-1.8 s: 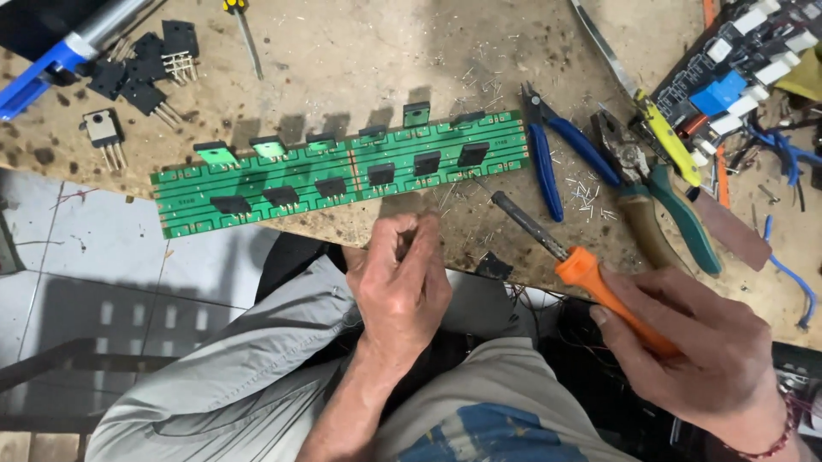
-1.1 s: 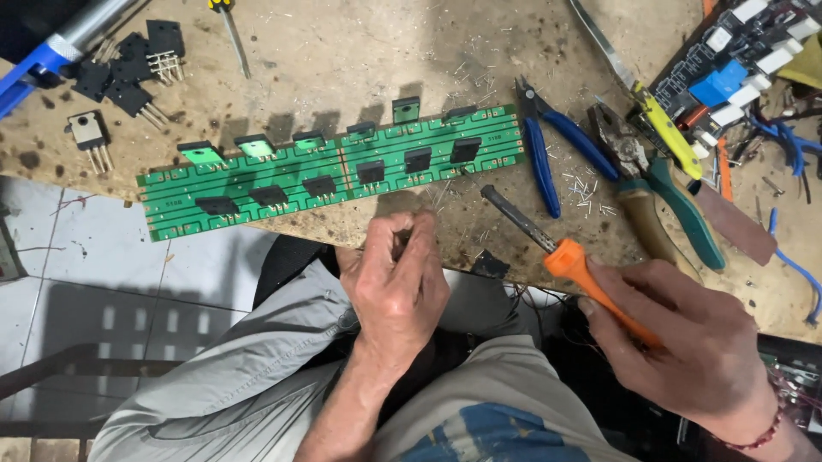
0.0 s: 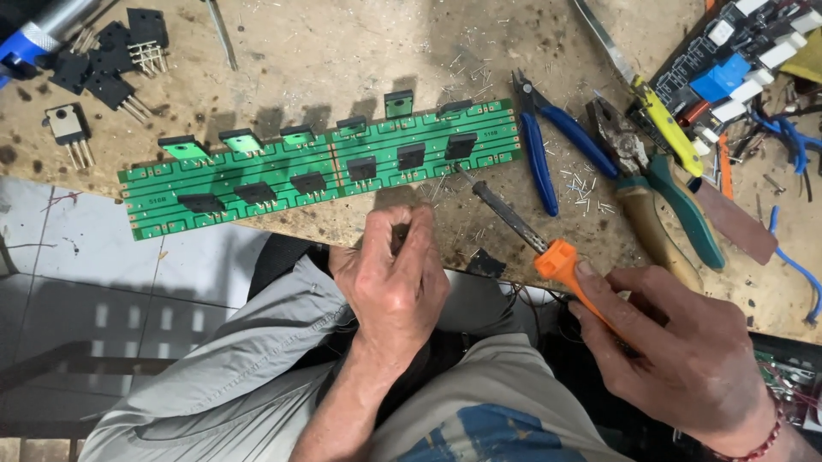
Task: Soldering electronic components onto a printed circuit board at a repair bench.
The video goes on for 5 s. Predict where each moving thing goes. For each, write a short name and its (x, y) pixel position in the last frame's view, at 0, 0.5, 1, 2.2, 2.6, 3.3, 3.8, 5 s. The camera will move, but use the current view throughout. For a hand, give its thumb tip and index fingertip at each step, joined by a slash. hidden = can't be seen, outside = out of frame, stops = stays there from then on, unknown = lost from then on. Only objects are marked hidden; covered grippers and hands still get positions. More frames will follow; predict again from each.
orange-handled soldering iron: (557, 261) (557, 261) (571, 268) (523, 266) (519, 265) (516, 268) (507, 276) (506, 277)
thin solder wire: (435, 193) (432, 194) (430, 196) (397, 205) (395, 205) (397, 203) (396, 197) (400, 191)
left hand: (406, 227)/(429, 207) (405, 229)/(423, 210) (404, 226)/(422, 212) (382, 233)/(388, 224) (381, 231)/(388, 222) (384, 228)/(390, 216) (382, 228)/(390, 213) (386, 220)/(393, 208)
right hand: (584, 308)/(573, 273) (585, 307)/(574, 274) (599, 324)/(596, 289) (554, 311)/(545, 280) (550, 310)/(537, 274) (548, 315)/(534, 283) (536, 336)/(525, 291) (537, 335)/(528, 290)

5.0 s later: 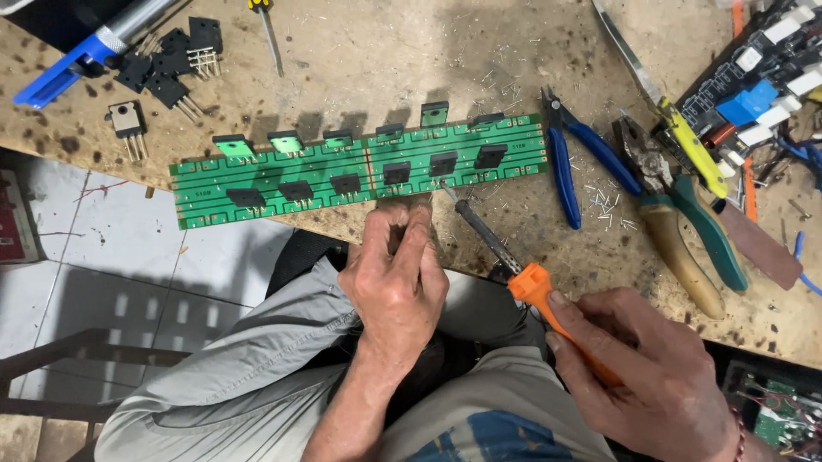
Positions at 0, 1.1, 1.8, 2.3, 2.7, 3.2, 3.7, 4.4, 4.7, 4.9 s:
orange-handled soldering iron: (530, 284) (547, 293) (627, 217) (595, 181) (609, 160) (606, 138) (604, 166) (601, 172) stops
thin solder wire: (432, 195) (401, 210) hidden hidden hidden hidden hidden (396, 213) (392, 207) (393, 206)
left hand: (416, 222)/(425, 211) (385, 243)/(387, 225) (209, 267)/(194, 240) (187, 222)/(191, 213) (193, 234)/(194, 227) (192, 258)/(193, 249) (372, 227)/(362, 182) (393, 183)/(393, 149) stops
right hand: (559, 343)/(552, 297) (573, 348)/(582, 316) (627, 272)/(638, 245) (578, 237)/(565, 199) (582, 216)/(574, 196) (578, 187)/(608, 215) (566, 210)/(578, 211) stops

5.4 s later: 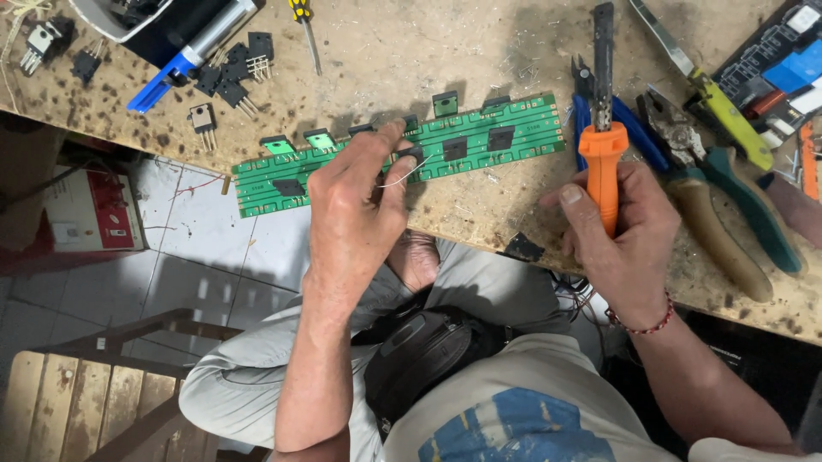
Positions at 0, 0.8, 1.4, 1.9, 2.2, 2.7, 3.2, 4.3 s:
orange-handled soldering iron: (604, 142) (605, 152) (617, 168) (632, 124) (634, 142) (532, 288) (519, 270) (501, 263)
thin solder wire: (402, 177) hidden hidden hidden (437, 267) (383, 211) (374, 208) (376, 202)
left hand: (401, 156)/(404, 129) (344, 296)/(346, 255) (450, 281)/(476, 274) (411, 285)/(429, 286) (401, 264)/(422, 249) (377, 225)/(364, 219) (363, 220)/(357, 216) (370, 212)/(359, 211)
right hand: (570, 188)/(582, 186) (579, 195)/(589, 187) (581, 194)/(590, 197) (595, 156)/(599, 166) (616, 179)/(591, 190) (547, 328)/(558, 291) (536, 320)/(542, 277) (513, 303)/(521, 269)

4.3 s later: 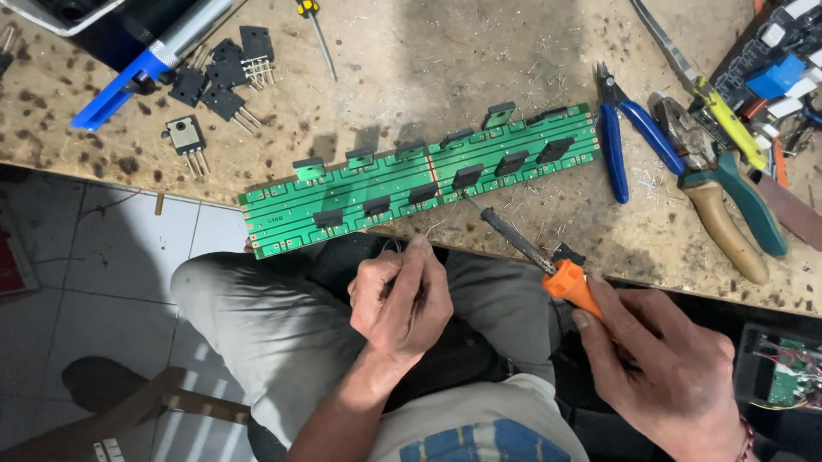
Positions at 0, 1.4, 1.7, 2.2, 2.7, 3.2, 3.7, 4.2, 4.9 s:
orange-handled soldering iron: (565, 280) (544, 300) (546, 301) (547, 301) (578, 319) (525, 313) (526, 311) (533, 309) (523, 315)
thin solder wire: (433, 227) (442, 209) (443, 208) (446, 205) (429, 218) (407, 221) (402, 230) (396, 240) (405, 227)
left hand: (421, 238)/(419, 241) (427, 225)/(433, 225) (431, 220)/(434, 220) (431, 216)/(436, 219) (416, 233)/(414, 234) (393, 237)/(394, 243) (387, 248)/(387, 249) (383, 254)/(386, 250) (387, 239)/(398, 238)
right hand: (585, 321)/(592, 285) (562, 349)/(569, 312) (565, 348)/(569, 308) (564, 350)/(569, 311) (596, 361)/(607, 333) (548, 357)/(555, 317) (550, 352)/(559, 313) (554, 351)/(565, 316) (540, 355)/(551, 325)

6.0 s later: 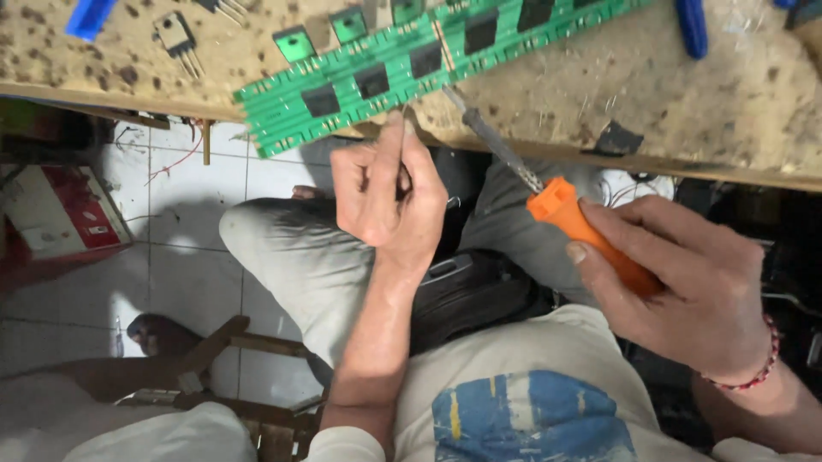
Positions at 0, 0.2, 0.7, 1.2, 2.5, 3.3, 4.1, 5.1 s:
orange-handled soldering iron: (554, 201) (553, 198) (549, 191) (649, 160) (812, 50) (812, 49) (812, 46) (641, 145)
thin solder wire: (405, 108) (405, 105) (407, 102) hidden (399, 94) (390, 98) (390, 92) (526, 199)
left hand: (391, 125)/(396, 117) (392, 124)/(393, 115) (398, 120)/(395, 114) (378, 100)/(367, 75) (419, 65)/outside (419, 67)/(396, 11) (418, 66)/(400, 9) (530, 191)/(509, 148)
right hand: (580, 250)/(592, 210) (579, 248)/(588, 203) (576, 241)/(582, 195) (651, 209)/(673, 175) (783, 101)/(787, 69) (781, 100)/(798, 77) (780, 96)/(785, 86) (580, 201)/(571, 180)

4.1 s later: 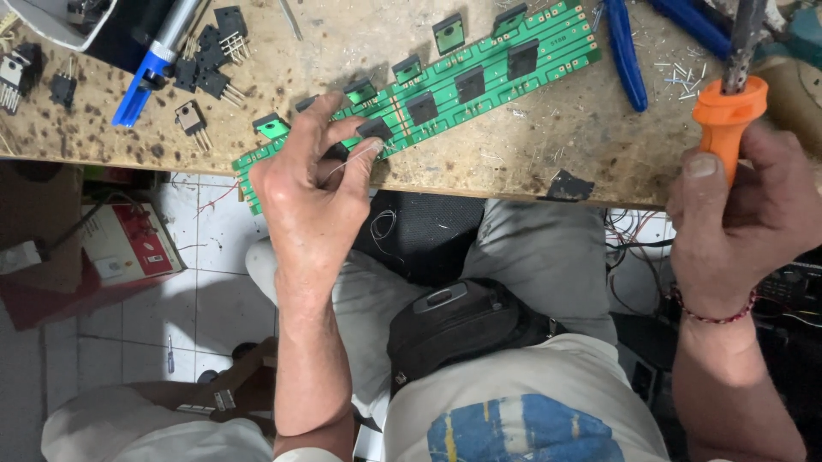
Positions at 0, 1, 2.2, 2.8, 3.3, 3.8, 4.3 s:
orange-handled soldering iron: (731, 103) (564, 202) (521, 230) (497, 226) (497, 227) (498, 229) (499, 233)
thin solder wire: (342, 166) (461, 251) (354, 205) (363, 198) stops
left hand: (366, 142)/(342, 102) (470, 242)/(439, 209) (345, 228)/(347, 228) (356, 219)/(353, 222) (355, 216)/(354, 218) (356, 211)/(360, 215) (357, 209)/(362, 211)
right hand: (705, 150)/(716, 137) (513, 252)/(509, 231) (547, 273)/(549, 233) (527, 258)/(519, 221) (528, 269)/(519, 226) (535, 275)/(518, 229) (537, 288)/(522, 237)

